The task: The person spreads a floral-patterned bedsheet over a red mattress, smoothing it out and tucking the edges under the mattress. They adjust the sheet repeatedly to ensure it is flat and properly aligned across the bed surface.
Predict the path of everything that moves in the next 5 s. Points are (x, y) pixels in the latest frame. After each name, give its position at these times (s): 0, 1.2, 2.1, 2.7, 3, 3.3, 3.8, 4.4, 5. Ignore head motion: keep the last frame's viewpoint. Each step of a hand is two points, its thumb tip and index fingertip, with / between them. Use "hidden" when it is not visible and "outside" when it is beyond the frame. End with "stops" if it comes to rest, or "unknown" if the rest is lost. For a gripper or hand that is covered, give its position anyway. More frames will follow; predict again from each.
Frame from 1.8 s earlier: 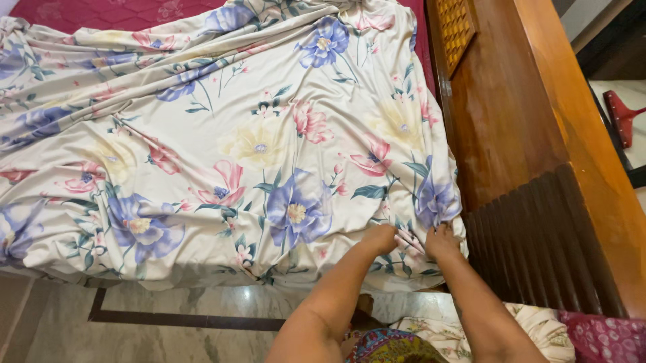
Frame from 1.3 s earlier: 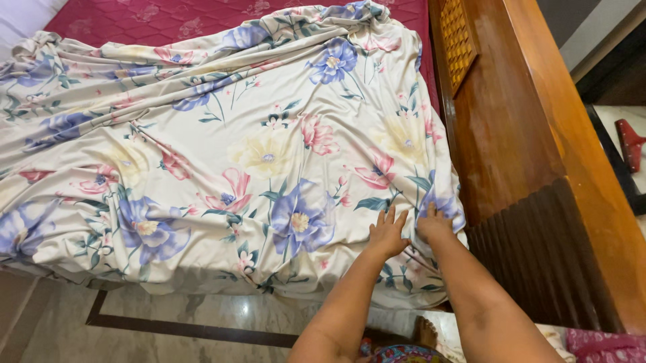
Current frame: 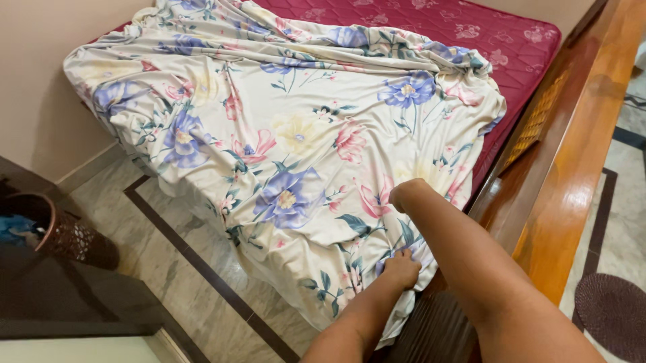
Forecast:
white floral bedsheet: (293, 131) (343, 131) (343, 134) (367, 116) (370, 115) (355, 124) (323, 148) (334, 163) (362, 143)
left hand: (413, 277)/(419, 266) (420, 242)/(415, 234) (450, 217)/(422, 214) (454, 245)/(427, 244) (458, 202)/(431, 193) (449, 150)/(436, 141) (453, 164)/(438, 143) (452, 166)/(435, 149) (486, 143)/(456, 131)
right hand: (405, 210)/(390, 201) (431, 231)/(420, 228) (449, 205)/(438, 206) (475, 165)/(464, 170) (469, 170)/(465, 177) (454, 136)/(437, 144) (477, 145)/(442, 152) (454, 146)/(439, 154) (475, 124)/(462, 129)

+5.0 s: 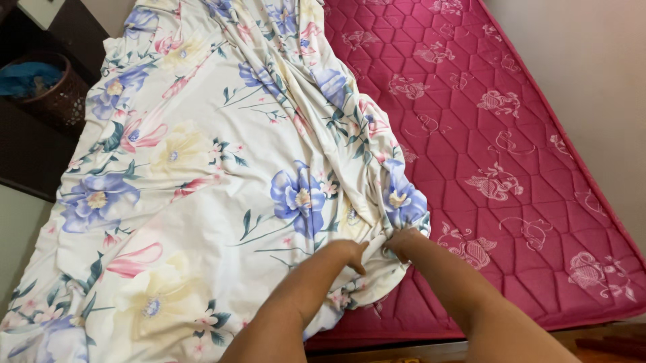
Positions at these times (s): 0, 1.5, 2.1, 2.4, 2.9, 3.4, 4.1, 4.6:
white floral bedsheet: (232, 166) (272, 151) (273, 143) (281, 141) (306, 130) (307, 132) (354, 119) (396, 118)
left hand: (363, 276)/(369, 237) (394, 247)/(391, 228) (393, 269)/(394, 246) (402, 268)/(406, 268) (398, 209)/(399, 209) (430, 197)/(437, 182) (442, 215)/(435, 211) (435, 156)/(425, 127)
right hand: (400, 249)/(388, 241) (425, 212)/(424, 211) (437, 219)/(437, 220) (479, 231)/(488, 228) (454, 161)/(451, 159) (445, 196)/(440, 188) (471, 175)/(443, 166) (474, 146)/(449, 123)

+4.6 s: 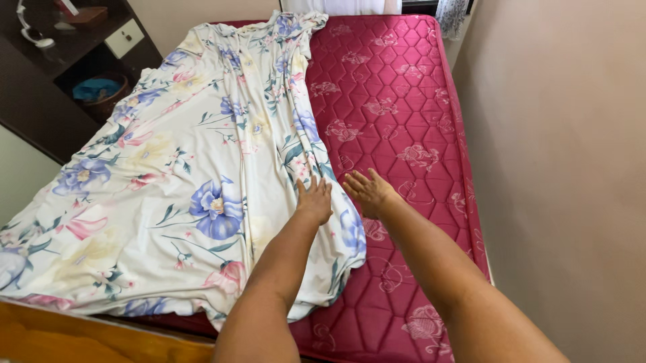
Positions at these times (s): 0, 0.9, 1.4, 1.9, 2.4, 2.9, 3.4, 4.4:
white floral bedsheet: (207, 166) (207, 166) (207, 166) (207, 166) (207, 166) (207, 166) (207, 166) (207, 129)
left hand: (333, 213)/(331, 184) (320, 207)/(313, 176) (280, 195)/(263, 176) (287, 197)/(270, 174) (287, 203)/(263, 185) (280, 220)/(258, 200) (262, 240)/(240, 223) (260, 266)/(241, 258)
right hand: (363, 210)/(343, 183) (327, 209)/(323, 178) (276, 215)/(273, 175) (295, 216)/(281, 175) (291, 217)/(273, 181) (291, 232)/(271, 201) (262, 265)/(243, 240) (249, 259)/(247, 261)

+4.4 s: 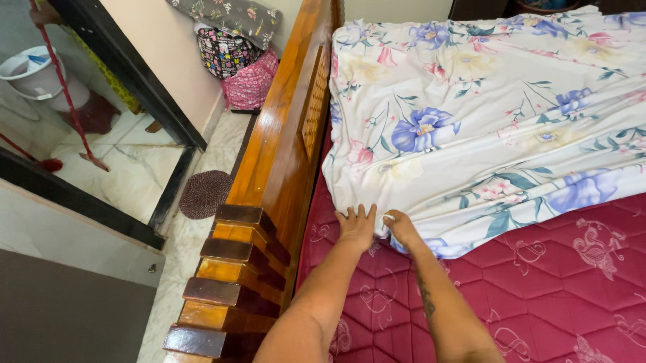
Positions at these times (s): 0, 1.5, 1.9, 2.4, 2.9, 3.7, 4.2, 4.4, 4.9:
white floral bedsheet: (490, 121) (472, 134) (468, 134) (471, 144) (492, 149) (547, 166) (535, 164) (540, 166) (534, 168)
left hand: (369, 231)/(374, 211) (355, 284)/(351, 274) (333, 228)/(332, 224) (353, 248)/(364, 223) (417, 243)/(421, 239) (479, 269)/(480, 257) (355, 239)/(356, 225) (436, 281)/(435, 238) (445, 285)/(444, 278)
right hand: (383, 220)/(381, 220) (309, 308)/(309, 295) (398, 221)/(389, 217) (417, 233)/(433, 242) (434, 255)/(452, 241) (498, 275)/(498, 249) (528, 269)/(533, 265) (478, 276)/(481, 264) (577, 294)/(569, 279)

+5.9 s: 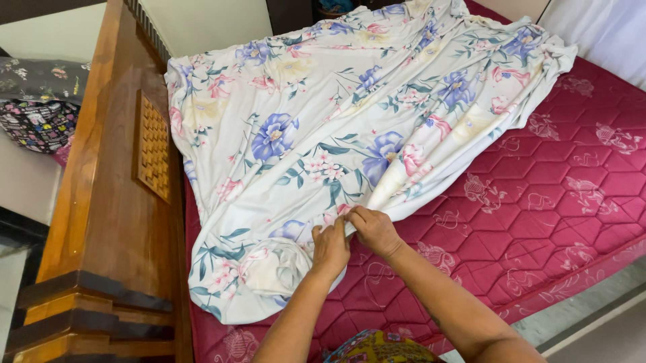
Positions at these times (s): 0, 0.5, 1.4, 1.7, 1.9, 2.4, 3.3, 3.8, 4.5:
white floral bedsheet: (333, 126) (344, 127) (361, 122) (362, 119) (363, 121) (366, 114) (377, 108) (368, 109) (381, 106)
left hand: (348, 239)/(343, 217) (371, 233)/(370, 213) (407, 215)/(402, 199) (423, 207)/(428, 205) (420, 215)/(423, 214) (433, 201)/(433, 197) (489, 172)/(487, 160) (452, 186)/(458, 186) (510, 177)/(506, 154)
right hand: (357, 227)/(351, 214) (388, 213)/(381, 204) (444, 197)/(438, 187) (450, 191)/(445, 183) (472, 177)/(468, 169) (447, 195)/(444, 188) (501, 162)/(497, 156) (524, 164)/(517, 155) (537, 156)/(528, 148)

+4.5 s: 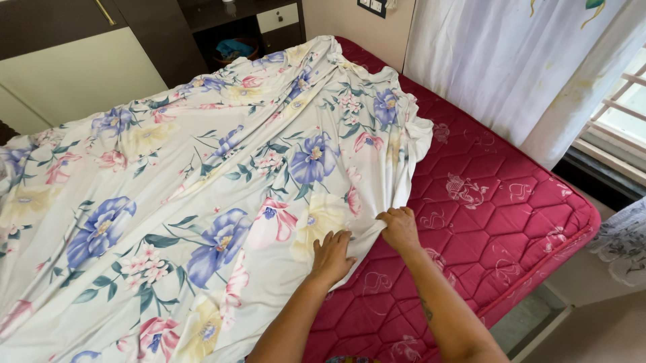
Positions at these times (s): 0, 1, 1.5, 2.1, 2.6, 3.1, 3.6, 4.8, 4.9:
white floral bedsheet: (202, 197) (249, 175) (245, 173) (250, 178) (262, 175) (273, 171) (278, 178) (309, 138) (314, 137)
left hand: (353, 260)/(348, 233) (409, 225)/(394, 199) (389, 233)/(395, 231) (397, 237)/(403, 234) (405, 247)/(400, 236) (435, 206)/(424, 185) (438, 206)/(425, 186) (415, 137)/(405, 125) (422, 139)/(413, 127)
right hand: (388, 227)/(378, 219) (414, 205)/(404, 199) (432, 197)/(425, 192) (460, 197)/(453, 194) (443, 251)/(434, 243) (435, 193)/(425, 180) (498, 188)/(498, 192) (415, 128)/(412, 121) (428, 122)/(429, 118)

